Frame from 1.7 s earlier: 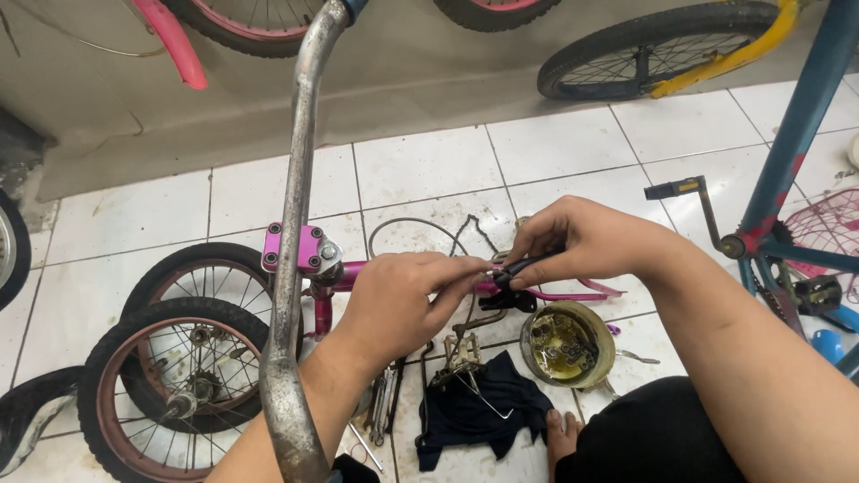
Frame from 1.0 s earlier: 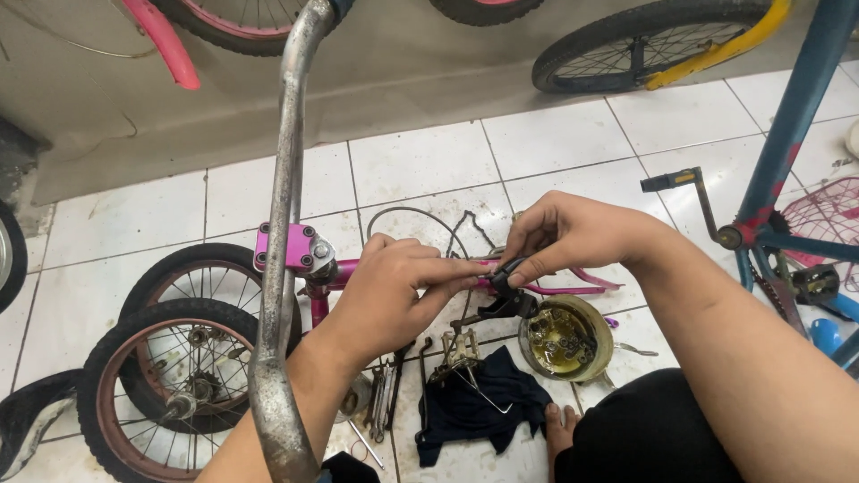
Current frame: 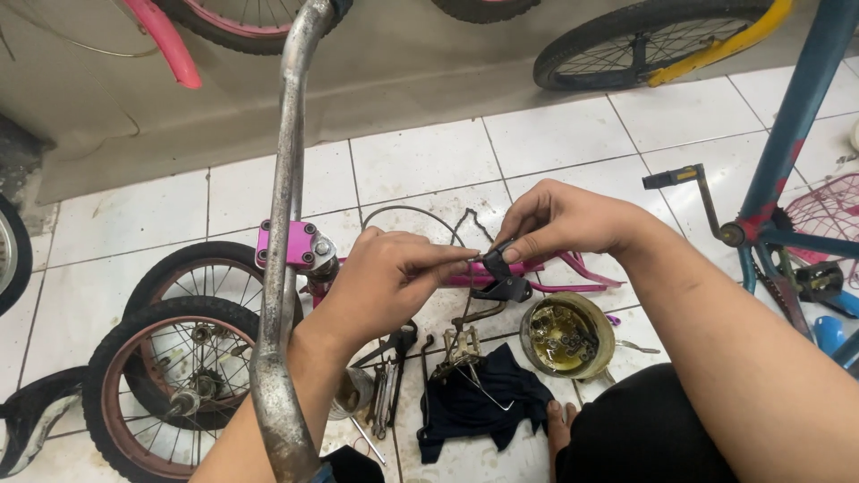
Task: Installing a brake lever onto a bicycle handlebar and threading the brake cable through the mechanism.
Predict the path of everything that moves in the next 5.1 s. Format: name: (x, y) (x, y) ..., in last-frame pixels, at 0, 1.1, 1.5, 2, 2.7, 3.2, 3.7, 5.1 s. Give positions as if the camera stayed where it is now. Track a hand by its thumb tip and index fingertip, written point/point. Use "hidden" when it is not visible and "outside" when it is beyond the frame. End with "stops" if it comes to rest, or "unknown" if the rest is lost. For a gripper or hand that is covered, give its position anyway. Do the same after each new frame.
black brake lever: (499, 268) (494, 261) (503, 262) (495, 276) (495, 294) (491, 278) (489, 271) (492, 256)
left hand: (461, 264)/(473, 254) (466, 255)/(473, 246) (470, 292)/(480, 253) (478, 288)/(475, 265) (477, 303)/(478, 286) (473, 293)/(469, 278) (475, 287)/(472, 272) (462, 267)/(469, 258)
right hand: (506, 267)/(497, 253) (500, 253)/(488, 245) (504, 245)/(494, 246) (506, 267)/(492, 260) (503, 292)/(488, 285) (485, 325)/(474, 286) (482, 307)/(468, 286) (485, 285)/(470, 284)

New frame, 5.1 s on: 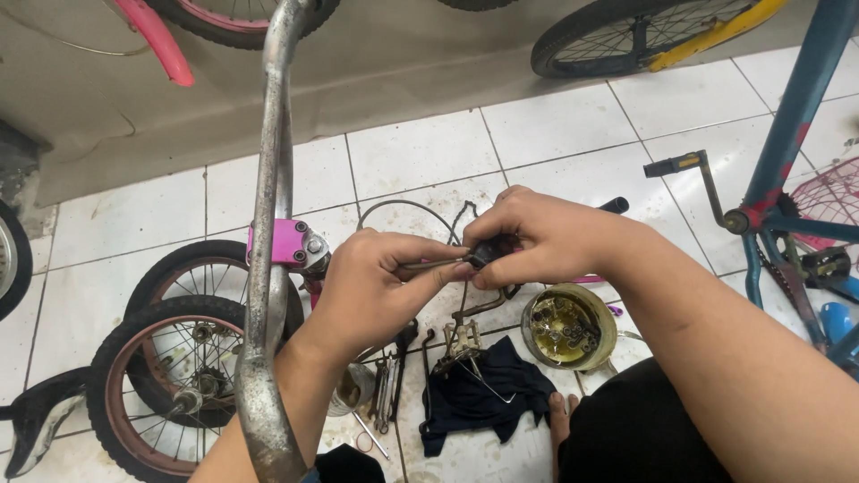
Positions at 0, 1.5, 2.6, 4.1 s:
black brake lever: (489, 252) (477, 245) (530, 231) (457, 290)
grey brake cable: (396, 201) (388, 210) (418, 149) (379, 186)
left hand: (457, 265)/(464, 255) (441, 258)/(450, 251) (430, 267)/(429, 228) (459, 359)/(452, 340)
right hand: (482, 282)/(467, 281) (466, 263)/(448, 245) (526, 243)/(503, 236) (439, 309)/(457, 297)

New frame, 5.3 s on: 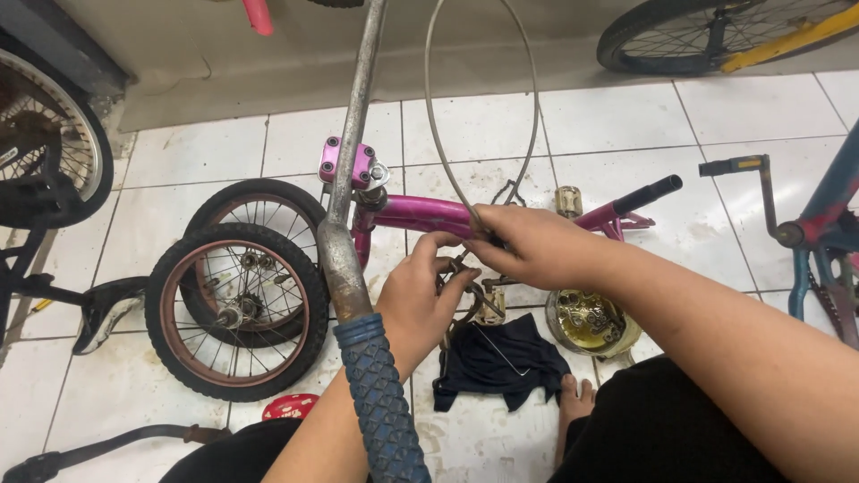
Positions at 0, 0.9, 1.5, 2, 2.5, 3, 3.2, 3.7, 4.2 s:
black brake lever: (493, 239) (488, 237) (486, 230) (484, 239) (488, 255) (464, 254) (458, 256) (460, 253) (473, 268)
grey brake cable: (497, 3) (467, 1) (479, 14) (463, 28) (497, 22) (541, 18) (547, 13) (569, 16) (551, 14)
metal brake caliper: (463, 298) (460, 293) (447, 282) (439, 299) (455, 293) (437, 288) (436, 288) hidden hidden
left hand: (469, 275)/(453, 240) (469, 267)/(455, 229) (463, 255)/(464, 232) (453, 239)/(465, 230) (508, 286)/(484, 235) (483, 260)/(468, 255) (482, 261)/(468, 253) (477, 263)/(460, 241) (477, 277)/(451, 276)
right hand: (480, 249)/(483, 251) (477, 244)/(475, 252) (483, 234)/(482, 249) (463, 253)/(479, 243) (483, 213)/(466, 229) (478, 230)/(471, 222) (490, 251)/(482, 231) (481, 245)/(471, 234) (484, 253)/(466, 230)

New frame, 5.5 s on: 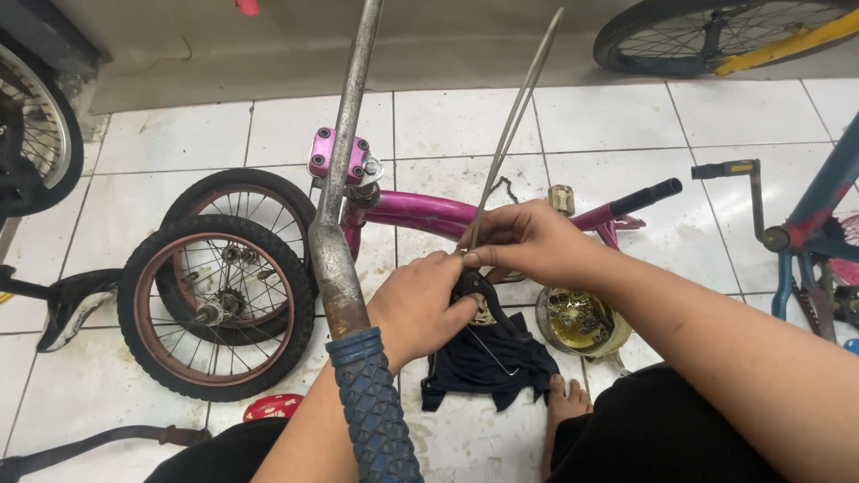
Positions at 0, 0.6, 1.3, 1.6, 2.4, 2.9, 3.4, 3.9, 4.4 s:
black brake lever: (478, 287) (478, 286) (480, 277) (479, 278) (475, 277) (481, 278) (467, 278) (461, 278) (447, 273)
grey brake cable: (560, 12) (539, 8) (568, 13) (563, 19) (563, 16) (539, 16) (564, 18) (552, 42) (560, 52)
left hand: (472, 299)/(457, 284) (466, 296)/(457, 245) (465, 279)/(471, 238) (474, 282)/(474, 239) (472, 281)/(477, 240) (472, 278)/(471, 252) (474, 258)/(466, 258) (477, 251)/(471, 258) (487, 250)/(469, 275)
right hand: (471, 261)/(468, 246) (473, 259)/(465, 244) (489, 240)/(485, 224) (485, 237)/(481, 224) (487, 228)/(483, 216) (476, 228)/(470, 216) (475, 225)/(474, 212) (470, 223)/(470, 215) (466, 224)/(471, 214)

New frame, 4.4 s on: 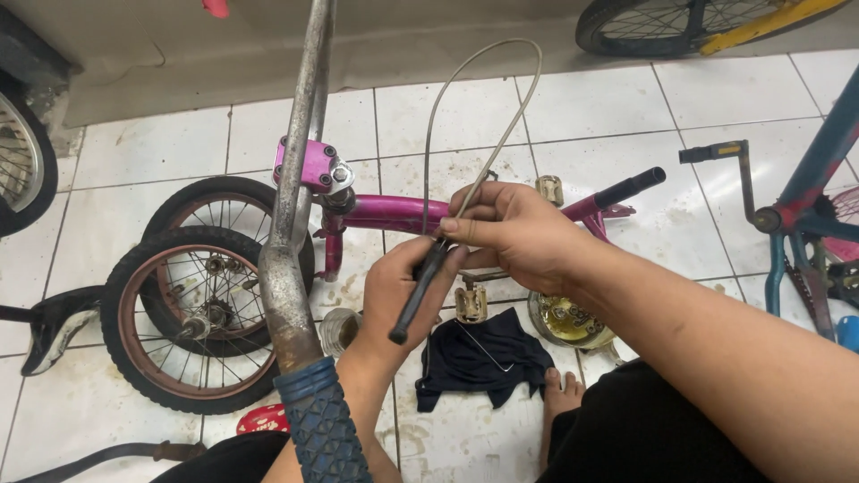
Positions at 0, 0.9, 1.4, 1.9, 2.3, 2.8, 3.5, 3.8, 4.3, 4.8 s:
black brake lever: (425, 275) (398, 239) (404, 239) (405, 240) (433, 215) (483, 178) (487, 207) (495, 195) (498, 197) (489, 203)
grey brake cable: (529, 40) (586, 54) (628, 87) (657, 86) (651, 84) (692, 90) (701, 49) (733, 29) (695, 88) (688, 117)
metal brake caliper: hidden (446, 313) (449, 323) (451, 326) (460, 320) (453, 302) (470, 288) (476, 270) (476, 254) (479, 295)
left hand: (465, 249)/(448, 276) (441, 247)/(435, 278) (445, 245)/(443, 264) (436, 243)/(444, 268) (420, 234)/(464, 227) (469, 304)/(488, 221) (499, 294)/(504, 242) (507, 280)/(505, 236) (508, 238)/(467, 195) (494, 309)/(487, 276)
right hand: (443, 224)/(449, 213) (438, 228)/(451, 210) (442, 233)/(431, 219) (440, 243)/(434, 228) (469, 206)/(462, 199) (517, 178)/(516, 164) (516, 203)/(520, 185) (526, 190)/(527, 177) (530, 189)/(528, 182) (521, 192)/(522, 189)

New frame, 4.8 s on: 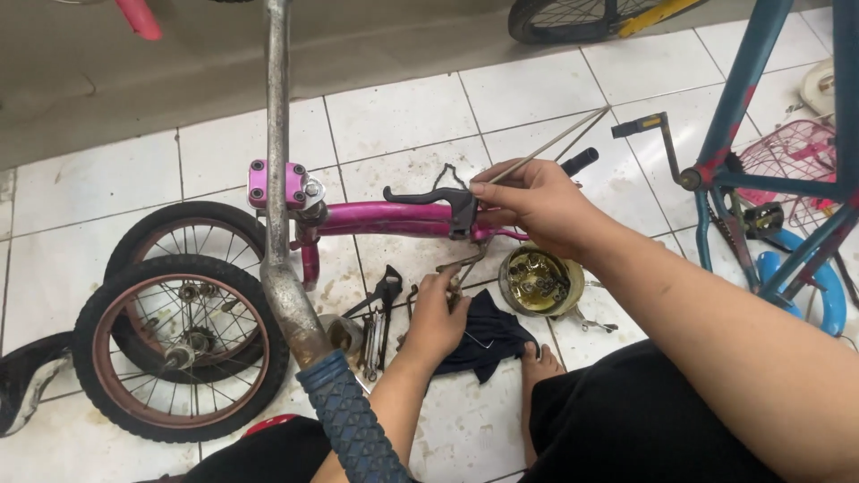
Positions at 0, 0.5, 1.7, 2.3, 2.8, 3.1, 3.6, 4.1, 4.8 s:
black brake lever: (447, 203) (403, 224) (384, 243) (383, 244) (383, 239) (380, 238) (379, 242) (377, 241) (385, 245)
grey brake cable: (607, 109) (532, 142) (479, 175) (474, 183) (411, 231) (407, 231) (403, 238) (399, 218) (404, 223)
metal brake caliper: (450, 288) (424, 321) (407, 317) stops
left hand: (466, 299)/(455, 269) (407, 327)/(414, 309) (397, 250)/(384, 234) (397, 246)/(394, 226) (399, 249)/(386, 232) (394, 247)/(386, 234) (387, 251)/(384, 237) (392, 251)/(375, 228) (404, 266)/(374, 229)
right hand: (474, 189)/(475, 186) (424, 209)/(425, 204) (403, 211)/(399, 231) (407, 231)/(404, 230) (408, 221)/(396, 224) (409, 222)/(395, 221) (410, 229)/(395, 229) (407, 225)/(402, 222) (410, 223)/(404, 226)

